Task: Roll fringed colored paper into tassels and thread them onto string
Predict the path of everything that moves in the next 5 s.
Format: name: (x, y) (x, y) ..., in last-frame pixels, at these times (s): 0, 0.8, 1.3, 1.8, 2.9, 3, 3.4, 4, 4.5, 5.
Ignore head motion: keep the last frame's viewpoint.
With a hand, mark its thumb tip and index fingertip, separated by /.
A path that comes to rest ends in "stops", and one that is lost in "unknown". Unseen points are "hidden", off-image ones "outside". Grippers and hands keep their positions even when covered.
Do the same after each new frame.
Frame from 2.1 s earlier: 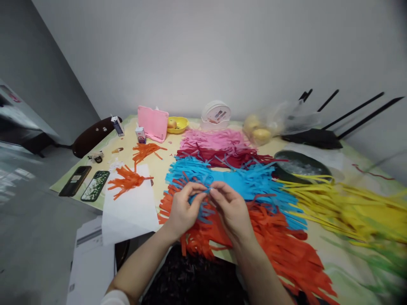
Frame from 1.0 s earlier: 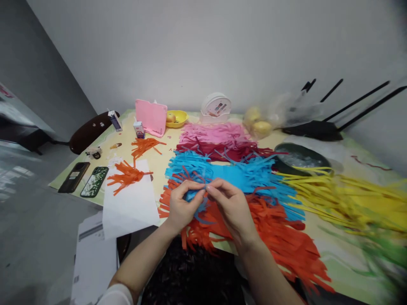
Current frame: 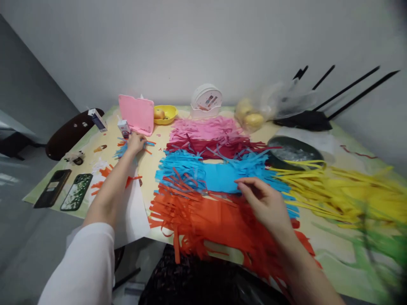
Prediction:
blue fringed paper tassel: (221, 176) (229, 176) (227, 177) (147, 104) (214, 218) (215, 216) (215, 232) (226, 210) (214, 214) (226, 228)
left hand: (148, 138)/(145, 139) (223, 190)/(219, 185) (217, 169)/(218, 168) (123, 102)/(127, 103) (195, 203)/(188, 207) (195, 203)/(186, 206) (187, 206)/(188, 209) (199, 202)/(196, 202) (201, 204)/(205, 196) (211, 217)/(193, 217)
right hand: (239, 185)/(235, 185) (235, 185)/(234, 188) (227, 182)/(222, 178) unknown

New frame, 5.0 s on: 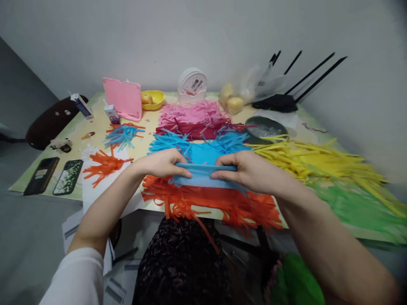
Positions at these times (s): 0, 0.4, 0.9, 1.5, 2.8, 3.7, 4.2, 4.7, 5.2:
blue fringed paper tassel: (202, 175) (201, 179) (203, 177) (204, 174) (201, 174) (201, 177) (202, 186) (197, 184) (194, 146)
left hand: (193, 177)/(179, 180) (192, 182)/(177, 186) (188, 176)/(194, 173) (189, 174)/(181, 184) (186, 175)/(190, 169) (187, 180)/(193, 176) (185, 180)/(191, 183) (186, 171)/(191, 171) (192, 145)/(194, 146)
right hand: (210, 174)/(221, 180) (211, 179)/(220, 184) (223, 177)/(220, 177) (226, 175)/(222, 182) (215, 174)/(212, 168) (217, 179)/(209, 182) (206, 188)/(195, 176) (192, 179)/(186, 180) (201, 150)/(196, 145)

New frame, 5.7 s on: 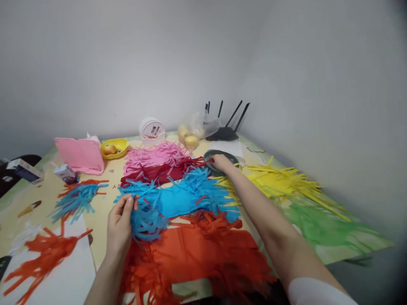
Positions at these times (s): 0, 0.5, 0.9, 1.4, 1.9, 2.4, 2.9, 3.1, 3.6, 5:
blue fringed paper tassel: (146, 219) (152, 228) (154, 245) (155, 258) (157, 268) (156, 269) (151, 274) (149, 274) (99, 287) (48, 271)
dark red fringed paper: (163, 172) (163, 172) (163, 172) (163, 172) (163, 172) (163, 172) (163, 172) (163, 172) (163, 172) (172, 174)
left hand: (133, 197)/(135, 207) (153, 205)/(153, 207) (154, 225)/(157, 227) (153, 245)/(156, 243) (156, 247)/(157, 249) (157, 253)/(151, 252) (159, 252)/(158, 249) (156, 254)/(155, 247) (78, 268)/(79, 260) (167, 184)/(167, 180)
right hand: (208, 162)/(209, 158) (215, 159)/(214, 159) (159, 229)/(159, 225) (158, 242)/(158, 242) (158, 248)/(158, 244) (156, 252)/(155, 250) (162, 244)/(165, 249) (158, 245)/(162, 251) (153, 259)/(150, 263) (178, 174)/(180, 176)

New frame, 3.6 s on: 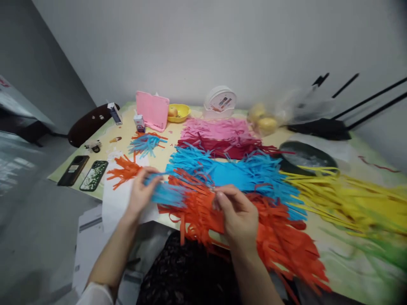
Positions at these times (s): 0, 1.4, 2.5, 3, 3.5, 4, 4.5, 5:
blue fringed paper tassel: (165, 194) (126, 175) stops
dark red fringed paper: (224, 148) (230, 146) (232, 146) (226, 139) (217, 148) (203, 162) (224, 182) (230, 185)
left hand: (157, 176)/(156, 173) (221, 153)/(222, 150) (232, 144)/(228, 141) (222, 126)/(224, 124) unknown
right hand: (218, 193)/(214, 195) (237, 148)/(237, 151) (237, 141)/(237, 143) (221, 149)/(223, 145) (231, 136)/(232, 136) (213, 180)/(216, 155) (253, 192)/(236, 183) (257, 186)/(244, 176)

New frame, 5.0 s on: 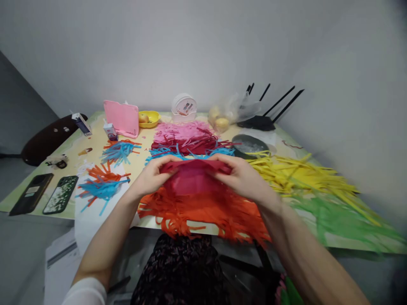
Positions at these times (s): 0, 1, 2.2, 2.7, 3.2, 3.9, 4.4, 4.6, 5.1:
dark red fringed paper: (193, 177) (201, 182) (196, 185) stops
left hand: (177, 171)/(184, 168) (193, 178)/(181, 185) (188, 182)/(172, 184) (189, 185)/(178, 184) (185, 181)/(186, 180) (186, 185)/(178, 192) (187, 183)/(182, 183) (183, 182)/(185, 183) (185, 185)/(185, 182)
right hand: (212, 173)/(203, 167) (235, 178)/(208, 179) (202, 182)/(219, 186) (206, 183)/(218, 188) (214, 183)/(208, 183) (217, 188)/(212, 194) (211, 184)/(209, 185) (213, 185)/(208, 185) (210, 185)/(206, 181)

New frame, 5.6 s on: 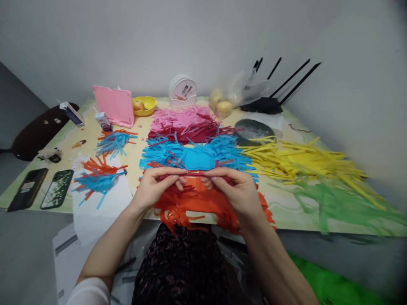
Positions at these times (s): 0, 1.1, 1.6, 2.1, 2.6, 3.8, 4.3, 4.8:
dark red fringed paper: (195, 174) (181, 175) (187, 174) (182, 156) (181, 152) (182, 183) (181, 186) (182, 188)
left hand: (181, 176)/(187, 175) (177, 186)/(186, 186) (186, 166)/(193, 163) (176, 136)/(173, 138) (183, 142)/(184, 140) (181, 177)/(184, 179) (181, 179)/(181, 180) (182, 182)/(183, 181)
right hand: (207, 176)/(203, 175) (191, 185)/(187, 188) (188, 169)/(186, 166) (243, 124)/(240, 124) unknown

